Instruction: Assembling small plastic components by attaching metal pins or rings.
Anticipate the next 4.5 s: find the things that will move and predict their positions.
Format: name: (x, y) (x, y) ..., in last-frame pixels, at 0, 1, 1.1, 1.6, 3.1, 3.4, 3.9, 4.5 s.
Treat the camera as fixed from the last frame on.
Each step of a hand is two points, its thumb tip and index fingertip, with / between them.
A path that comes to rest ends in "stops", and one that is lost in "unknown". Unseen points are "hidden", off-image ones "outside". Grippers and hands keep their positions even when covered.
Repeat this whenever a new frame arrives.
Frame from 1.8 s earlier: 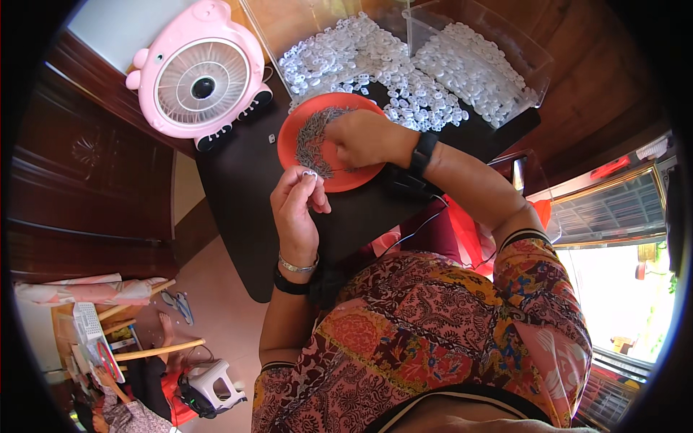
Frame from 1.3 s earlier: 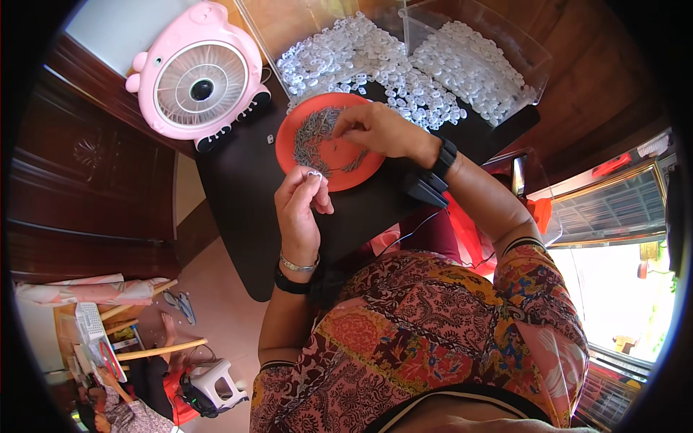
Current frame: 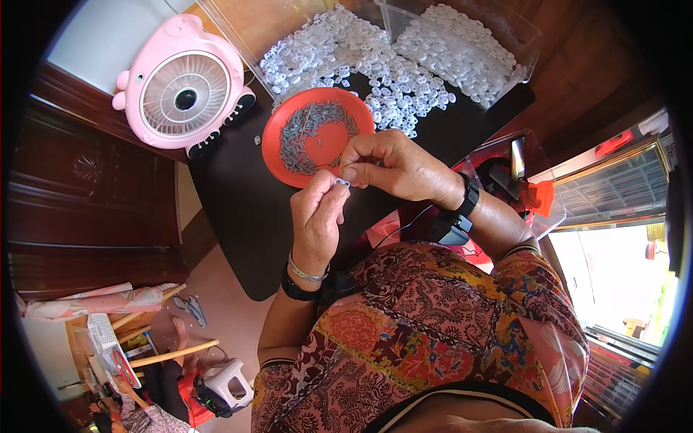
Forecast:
small white two-hole plastic base: (341, 182) (344, 183) (345, 184) (335, 186) (350, 183) (352, 183) (355, 177) (353, 177)
left hand: (342, 183)/(344, 199) (343, 187)/(340, 202) (343, 187)/(340, 203) (335, 186)/(336, 201) (348, 184)/(352, 197) (350, 184)/(353, 196) (347, 178)/(361, 181) (337, 173)/(356, 175)
right hand: (346, 176)/(351, 177) (351, 174)/(349, 177) (351, 177)/(349, 179) (391, 110)/(389, 105) (364, 170)/(357, 164) (360, 177)/(354, 172) (361, 192)/(358, 169) (357, 193)/(351, 164)

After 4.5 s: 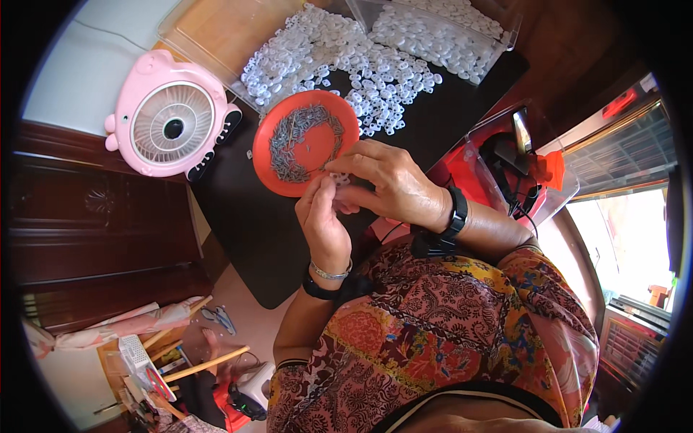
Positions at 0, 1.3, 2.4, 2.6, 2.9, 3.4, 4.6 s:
left hand: (323, 178)/(344, 177) (329, 192)/(339, 202) (309, 193)/(329, 202) (315, 193)/(333, 201) (326, 194)/(341, 203) (330, 189)/(347, 193) (297, 205)/(308, 210)
right hand: (347, 195)/(334, 168) (344, 208)/(336, 186) (403, 125)/(407, 117) (398, 123)/(403, 117) (397, 125)/(397, 119) (334, 184)/(333, 183) (318, 144)/(318, 142)

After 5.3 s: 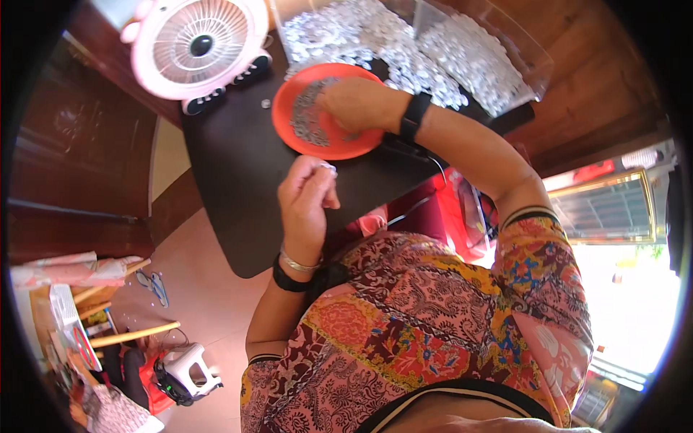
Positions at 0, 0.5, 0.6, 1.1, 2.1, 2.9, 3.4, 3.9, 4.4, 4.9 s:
small white two-hole plastic base: (328, 167) (334, 165) (335, 164) (337, 165) hidden hidden (395, 219) (424, 212) (385, 150) (405, 167)
thin black cable: (417, 206) (417, 206) (417, 206) (417, 206) (470, 167) (402, 197) (400, 184) hidden hidden hidden
left hand: (324, 169)/(331, 177) (332, 165)/(338, 173) (333, 163)/(339, 172) (335, 165)/(339, 176) (472, 188)/(466, 189) (433, 206)/(428, 206) (397, 218)/(393, 216) (423, 212)/(421, 209) (383, 150)/(383, 163) (403, 165)/(399, 175)
right hand: (340, 115)/(336, 110) (349, 106)/(342, 101) (351, 107)/(343, 104) (348, 100)/(352, 102) (569, 101)/(566, 104) (406, 177)/(404, 175) (399, 212)/(397, 209) (389, 187)/(387, 184) (421, 205)/(422, 200) (435, 150)/(427, 154)

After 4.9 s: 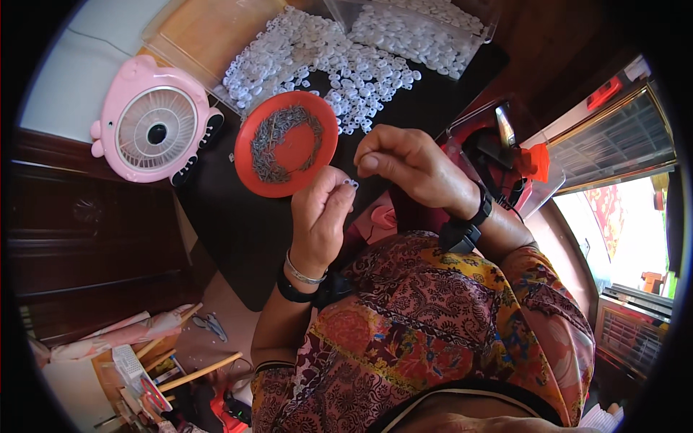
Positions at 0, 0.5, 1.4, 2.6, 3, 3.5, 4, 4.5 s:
small white two-hole plastic base: (351, 184) (348, 190) hidden (335, 198) (334, 199) (323, 186) (329, 187) (329, 188)
small metal pin: hidden (348, 184) hidden (336, 191) (336, 192) (325, 179) (331, 181) (330, 183)
small white oval plastic cap: hidden hidden hidden hidden (359, 90) (339, 148) (332, 173) (330, 175)
right hand: (365, 161)/(364, 165) (354, 182)/(357, 183) (348, 170)/(349, 177) (363, 92)/(368, 85) (361, 91)/(359, 85) (347, 142)/(337, 140) (342, 169)/(332, 163) (341, 176)/(331, 170)

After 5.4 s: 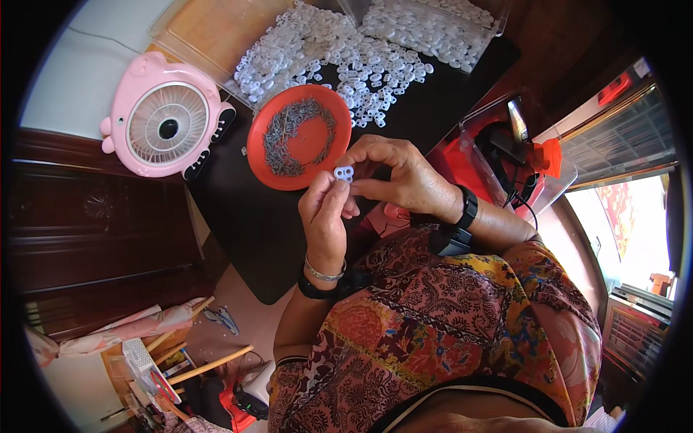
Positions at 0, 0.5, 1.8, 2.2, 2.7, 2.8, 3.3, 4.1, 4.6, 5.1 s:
small white oval plastic cap: (343, 172) (349, 177) hidden hidden hidden hidden outside hidden hidden hidden
small white two-hole plastic base: hidden hidden hidden hidden hidden hidden hidden (379, 84) (283, 105) (264, 130)
left hand: (339, 176)/(344, 195) (333, 173)/(350, 175) (333, 190)/(350, 194) (337, 188)/(353, 195) (333, 194)/(348, 201) (334, 194)/(348, 203) (324, 192)/(344, 197) (323, 191)/(341, 197) (264, 126)/(279, 132) (261, 132)/(273, 139)
right hand: (353, 189)/(342, 167) (351, 193)/(338, 167) (350, 202)/(345, 184) (354, 203)/(349, 182) (352, 207)/(344, 185) (352, 208)/(346, 186) outside (377, 90)/(379, 88) (284, 102)/(278, 100) (264, 126)/(258, 128)

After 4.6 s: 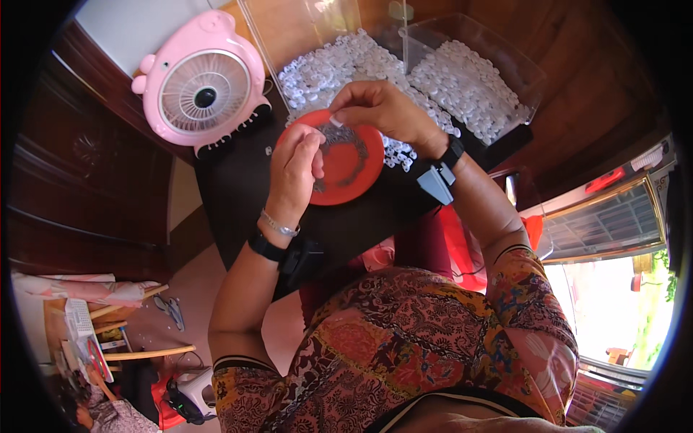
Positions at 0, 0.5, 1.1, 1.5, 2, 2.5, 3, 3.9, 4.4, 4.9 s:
small white two-hole plastic base: (336, 121) (306, 138) (297, 140) (299, 140) (306, 143) stops
left hand: (315, 133)/(324, 145) (302, 138)/(309, 149) (295, 142)/(300, 149) (297, 141)/(301, 147) (298, 142)/(309, 150) (299, 142)/(308, 149) (301, 141)/(308, 151) stops
right hand: (339, 120)/(332, 115) (309, 134)/(301, 133) (337, 138)/(335, 137) (332, 138)/(335, 135) (309, 125)/(310, 137) (306, 134)/(310, 140) (307, 125)/(306, 134) (306, 137)/(310, 142) stops

